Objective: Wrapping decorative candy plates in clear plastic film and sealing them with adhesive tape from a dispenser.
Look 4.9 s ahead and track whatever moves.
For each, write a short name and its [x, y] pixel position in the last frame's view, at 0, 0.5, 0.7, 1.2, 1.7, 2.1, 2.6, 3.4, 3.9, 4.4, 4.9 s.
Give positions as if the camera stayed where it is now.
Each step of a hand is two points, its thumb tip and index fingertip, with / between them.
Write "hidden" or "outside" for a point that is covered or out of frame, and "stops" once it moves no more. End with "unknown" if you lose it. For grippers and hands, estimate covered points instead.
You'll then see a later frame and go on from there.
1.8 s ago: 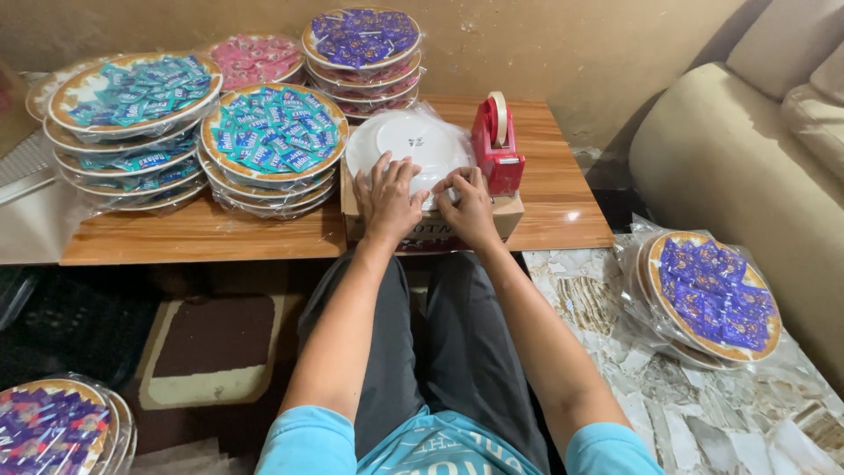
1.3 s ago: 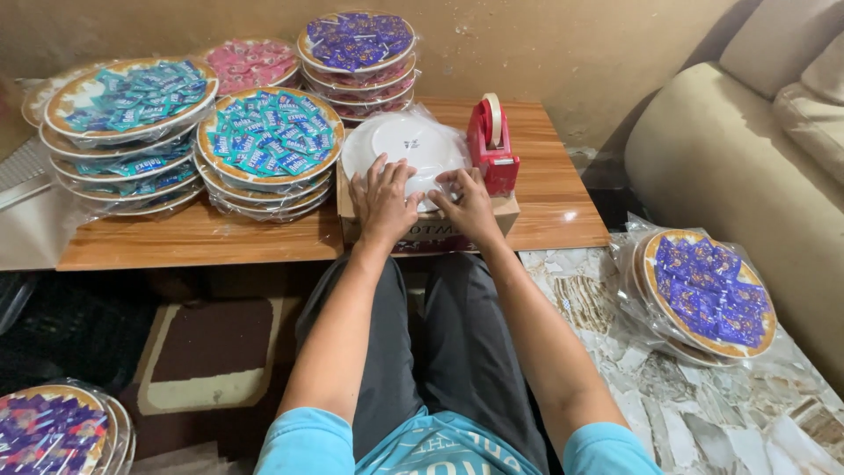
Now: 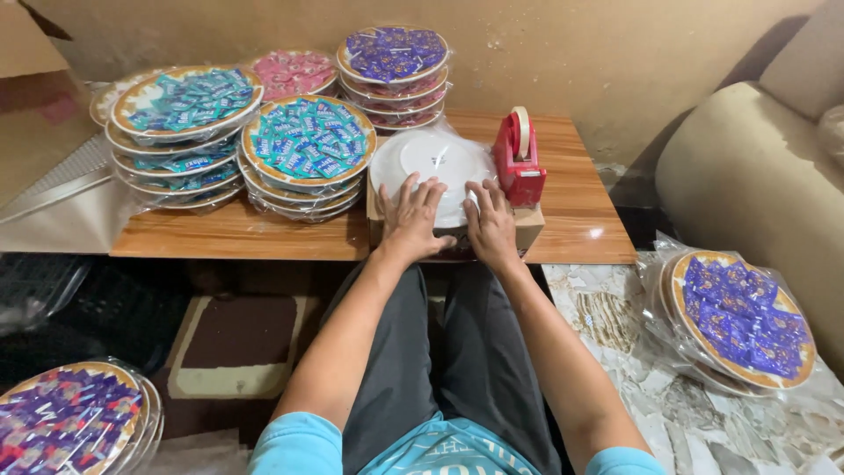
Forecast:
wrapped plate of purple lollipops: [430, 177] [433, 196] [433, 197] [443, 138] [387, 144] [347, 119] [282, 28] [267, 34] [274, 46] [281, 50] [281, 46]
left hand: [452, 241]/[446, 188] [429, 232]/[458, 209] [441, 212]/[465, 204] [373, 166]/[385, 125] [340, 159]/[316, 151] [300, 124]/[284, 117] [226, 28]/[221, 27] [214, 27]/[194, 17] [225, 38]/[211, 26] [242, 54]/[226, 38] [247, 57]/[231, 46]
right hand: [467, 201]/[469, 183] [492, 197]/[483, 185] [515, 196]/[507, 174] [480, 174]/[500, 157] [440, 131]/[439, 136] [398, 104]/[399, 108] [332, 14]/[332, 20] [330, 80]/[334, 49] [346, 65]/[353, 47] [346, 68]/[349, 49] [290, 79]/[281, 48]

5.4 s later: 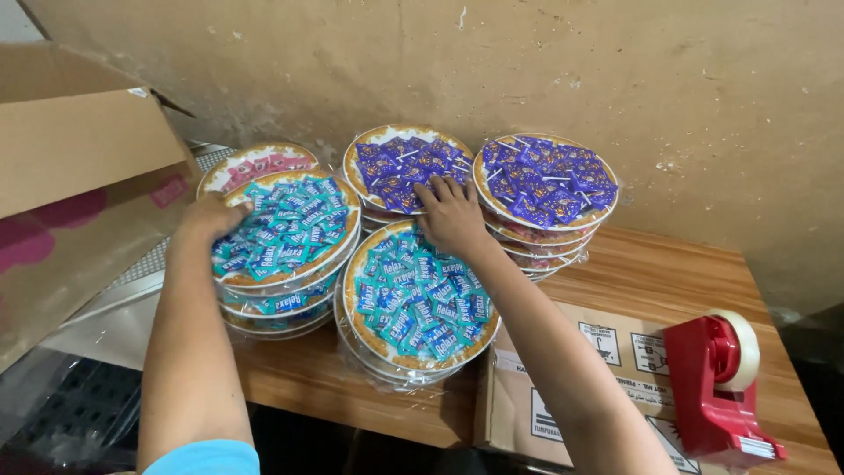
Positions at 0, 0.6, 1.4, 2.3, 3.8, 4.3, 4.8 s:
small stack of wrapped teal candy plates: [283, 232] [278, 243] [270, 246] [271, 245] [45, 371] [106, 334] [113, 318]
left hand: [247, 207]/[225, 199] [247, 227]/[222, 215] [217, 235]/[219, 237] [212, 247]/[210, 250] outside [36, 366]/[10, 372] [52, 352]/[8, 372]
right hand: [420, 215]/[415, 186] [318, 223]/[325, 185] [333, 221]/[345, 199] [320, 231]/[347, 205] [128, 369]/[141, 306] [161, 341]/[172, 292] [155, 354]/[168, 288]

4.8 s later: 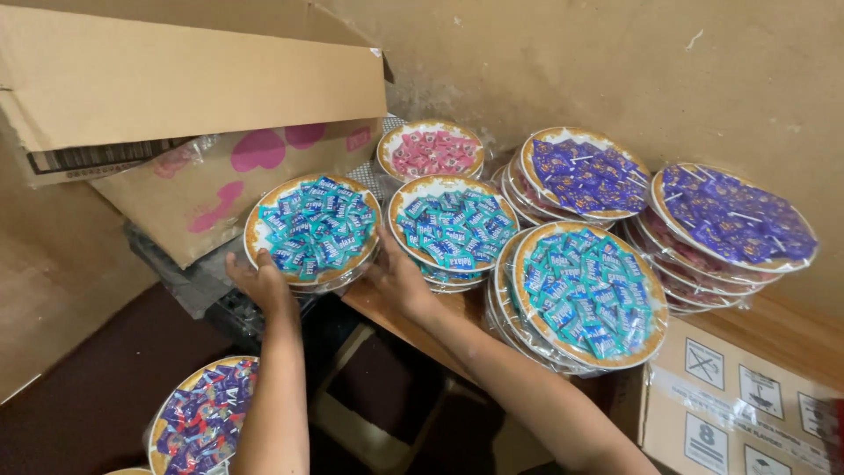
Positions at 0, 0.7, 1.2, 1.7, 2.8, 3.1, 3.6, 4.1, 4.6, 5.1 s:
small stack of wrapped teal candy plates: [314, 232] [332, 249] stops
left hand: [266, 246]/[233, 251] [435, 229]/[420, 203] [539, 285]/[539, 257] [565, 297]/[546, 269] outside outside outside outside outside outside
right hand: [355, 270]/[373, 219] [561, 261]/[586, 224] [648, 320]/[656, 296] [723, 382]/[751, 346] outside outside outside outside outside unknown

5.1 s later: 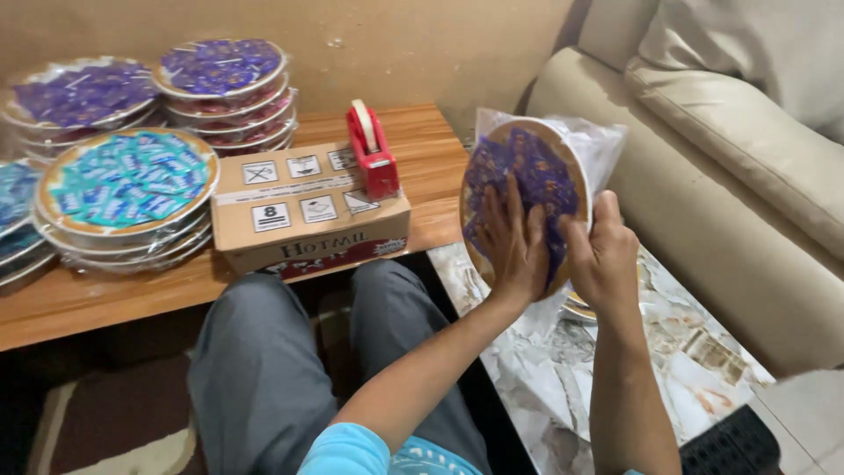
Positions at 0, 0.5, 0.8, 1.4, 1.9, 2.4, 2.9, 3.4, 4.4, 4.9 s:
wrapped plate of purple lollipops: [526, 208] [278, 166] [279, 182] [292, 195] [294, 192] [282, 193] [279, 194] [279, 197] [293, 200] [291, 193]
left hand: [536, 208]/[508, 177] [280, 162]/[238, 146] [251, 176]/[239, 161] [211, 212]/[170, 202] [216, 244]/[211, 241] [198, 304]/[198, 302] [165, 331]/[169, 323] [171, 359]/[165, 343] [258, 233]/[271, 219] [257, 244]/[280, 217]
right hand: [566, 217]/[586, 221] [232, 195]/[244, 167] [225, 210]/[239, 182] [272, 257]/[267, 224] [339, 210]/[348, 185] [358, 271]/[354, 264] [365, 287]/[357, 274] [363, 301]/[353, 291] [337, 242]/[323, 221] [335, 233]/[318, 219]

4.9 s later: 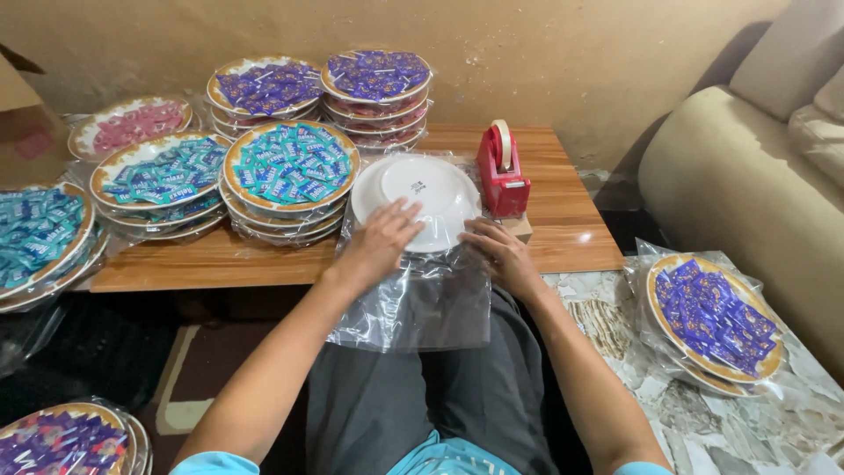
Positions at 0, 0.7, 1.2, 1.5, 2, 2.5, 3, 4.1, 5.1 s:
left hand: [396, 252]/[422, 230] [468, 367]/[444, 274] [388, 282]/[389, 259] [385, 290]/[372, 257] [391, 288]/[377, 248] [340, 277]/[346, 233] [380, 250]/[380, 249] [386, 246]/[393, 243] [392, 205]/[399, 225]
right hand: [471, 254]/[459, 238] [485, 250]/[464, 244] [463, 228]/[456, 217] [442, 228]/[447, 209] [424, 270]/[414, 235] [438, 260]/[422, 245] [418, 269]/[406, 247] [431, 267]/[405, 240] [409, 242]/[423, 266]

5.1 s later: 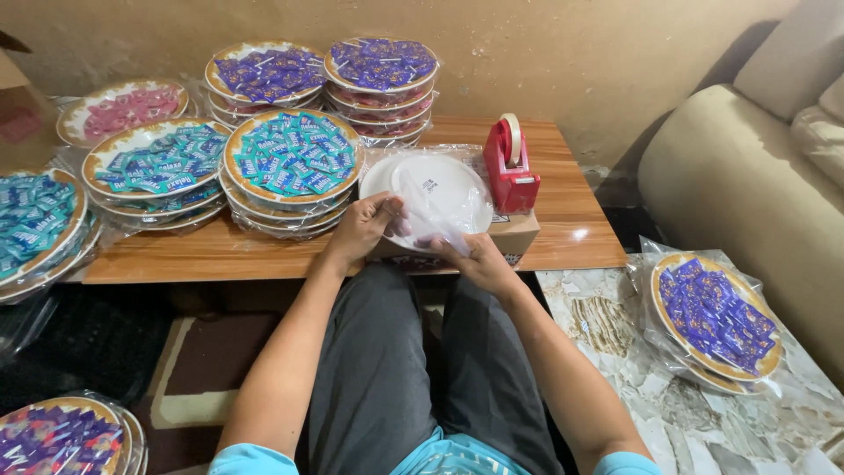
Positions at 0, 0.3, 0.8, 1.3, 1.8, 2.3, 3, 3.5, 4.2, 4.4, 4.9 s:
left hand: [404, 198]/[410, 218] [400, 204]/[404, 215] [409, 185]/[415, 205] [394, 215]/[395, 223] [411, 191]/[412, 203] [414, 180]/[418, 192] [380, 238]/[391, 222] [399, 243]/[412, 211] [428, 238]/[430, 214] [432, 238]/[429, 218] [442, 236]/[436, 220]
right hand: [423, 237]/[437, 262] [430, 232]/[428, 253] [433, 235]/[426, 248] [431, 235]/[437, 256] [440, 228]/[430, 242] [446, 222]/[424, 229] [444, 224]/[425, 229] [432, 226]/[418, 236] [432, 241]/[423, 222] [437, 234]/[424, 208] [441, 226]/[425, 203]

